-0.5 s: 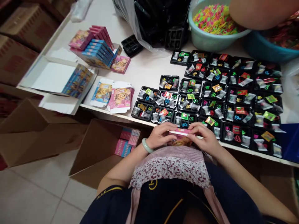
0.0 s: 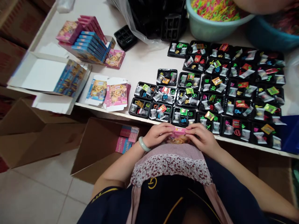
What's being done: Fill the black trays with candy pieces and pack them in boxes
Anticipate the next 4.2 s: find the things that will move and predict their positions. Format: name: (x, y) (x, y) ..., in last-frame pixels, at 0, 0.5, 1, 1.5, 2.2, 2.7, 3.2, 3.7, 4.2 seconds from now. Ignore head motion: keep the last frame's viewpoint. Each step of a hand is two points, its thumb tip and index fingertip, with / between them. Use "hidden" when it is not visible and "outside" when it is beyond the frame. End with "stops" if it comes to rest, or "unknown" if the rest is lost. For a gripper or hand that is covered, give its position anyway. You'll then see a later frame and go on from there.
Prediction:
pink cartoon candy box: (178, 136) (189, 130) (189, 129) (188, 130) (197, 96) (121, 64) (118, 59) (115, 59) (115, 59)
pink cartoon candy box: (117, 95) (117, 95) (117, 95) (117, 95) (117, 95) (117, 95) (117, 95) (114, 99) (146, 88)
left hand: (171, 135)/(176, 133) (186, 125)/(184, 123) (186, 125)/(185, 122) (186, 125)/(185, 121) (193, 104)/(204, 93) (116, 51)/(117, 49) (116, 59)/(113, 53) (110, 98)/(103, 100) (139, 86)/(142, 85)
right hand: (188, 136)/(185, 135) outside outside outside (199, 95)/(194, 85) (172, 88)/(171, 81) (174, 87)/(172, 87) (149, 102)/(147, 104) (151, 86)/(150, 83)

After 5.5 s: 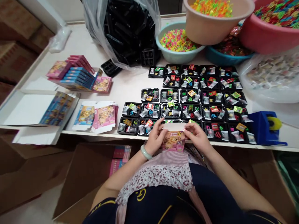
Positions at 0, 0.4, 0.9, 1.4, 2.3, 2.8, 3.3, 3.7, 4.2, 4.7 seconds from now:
pink cartoon candy box: (174, 139) (173, 142) (172, 143) (178, 119) (186, 122) (193, 109) (154, 100) (125, 90) (126, 91) (122, 89)
left hand: (166, 130)/(167, 127) (171, 137)/(172, 135) (168, 142)/(172, 139) (163, 116)/(159, 110) (174, 117)/(173, 111) (185, 120)/(196, 107) (143, 99)/(147, 92) (113, 92)/(117, 89) (138, 97)/(136, 91) (133, 92)/(134, 94)
right hand: (184, 131)/(185, 128) (181, 137)/(181, 136) (182, 141)/(178, 139) (275, 132)/(272, 130) (273, 140)/(274, 145) (188, 112)/(186, 102) (161, 101)/(158, 87) (149, 102)/(144, 100) (149, 102)/(144, 97) (149, 99)/(142, 94)

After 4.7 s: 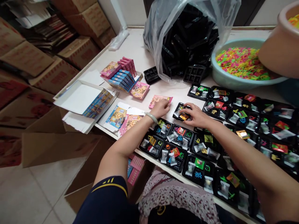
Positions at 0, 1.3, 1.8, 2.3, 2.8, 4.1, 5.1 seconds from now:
pink cartoon candy box: (161, 102) (166, 103) (170, 104) (172, 104) (201, 154) outside outside
black candy tray: (184, 113) (181, 112) (183, 112) (185, 112) (207, 125) hidden hidden
left hand: (169, 107)/(169, 108) (174, 108)/(176, 107) (179, 111)/(181, 110) (182, 112)/(183, 111) (196, 123)/(194, 122) (198, 201)/(203, 196) (204, 174)/(205, 169)
right hand: (184, 121)/(178, 113) (180, 116)/(178, 114) (184, 116)/(181, 114) (182, 115)/(180, 116) (207, 132)/(206, 118) (224, 213)/(222, 207) outside

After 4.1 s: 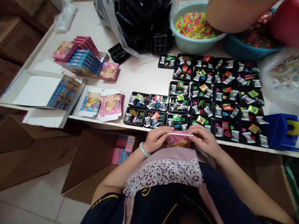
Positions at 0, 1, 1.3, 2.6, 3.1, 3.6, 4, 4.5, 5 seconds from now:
pink cartoon candy box: (178, 139) (177, 118) (183, 118) (165, 104) (107, 71) (103, 70) (101, 68) stops
pink cartoon candy box: (111, 105) (111, 105) (111, 105) (111, 105) (111, 105) (111, 105) (109, 108) (132, 107) (178, 92)
left hand: (171, 136)/(174, 131) (172, 115)/(171, 110) (179, 112)/(177, 104) (158, 92)/(159, 88) (101, 59)/(101, 56) (112, 77)/(112, 69) (108, 107)/(101, 107) (123, 105)/(122, 104) (169, 107)/(171, 94)
right hand: (189, 136)/(188, 133) (290, 134)/(286, 131) outside/(297, 138) (171, 100)/(173, 87) (161, 106)/(158, 105) (154, 109)/(151, 109) (157, 117)/(154, 116) (145, 109)/(143, 100) (175, 102)/(174, 101)

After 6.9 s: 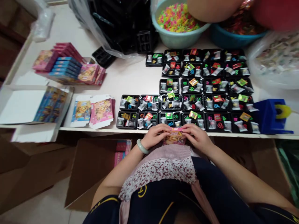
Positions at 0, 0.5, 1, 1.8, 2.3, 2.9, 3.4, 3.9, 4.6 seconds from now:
pink cartoon candy box: (174, 136) (194, 111) (197, 110) (179, 107) (115, 78) (118, 84) (112, 81) stops
black candy tray: (129, 102) (129, 102) (129, 102) (129, 102) (129, 102) (128, 106) (126, 100) (138, 88) (135, 84)
left hand: (170, 135)/(172, 132) (171, 105)/(169, 98) (175, 106)/(174, 99) (178, 103)/(183, 98) (109, 78)/(110, 76) (129, 92)/(130, 84) (125, 89)/(123, 83) (126, 88)/(124, 83) (123, 86)/(123, 89)
right hand: (184, 135)/(180, 134) (296, 124)/(293, 123) (287, 129)/(289, 135) (183, 104)/(185, 94) (138, 97)/(133, 93) (132, 113)/(126, 107) (127, 107)/(121, 101) (138, 93)/(132, 88) (137, 91)/(130, 85)

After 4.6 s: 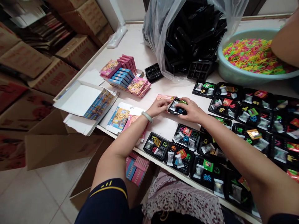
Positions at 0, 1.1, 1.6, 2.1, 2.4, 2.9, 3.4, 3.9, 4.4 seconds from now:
left hand: (168, 108)/(166, 110) (173, 108)/(173, 110) (173, 108)/(173, 111) (173, 109)/(175, 107) (173, 110)/(172, 112) (172, 108)/(174, 107) (172, 110)/(171, 111) (165, 117)/(171, 99) (164, 116)/(170, 101)
right hand: (179, 116)/(174, 106) (185, 116)/(181, 111) (181, 119)/(178, 118) (182, 117)/(182, 117) (183, 117)/(181, 118) (174, 116)/(178, 94) (174, 117)/(173, 96) (176, 118)/(174, 98) (175, 117)/(173, 95)

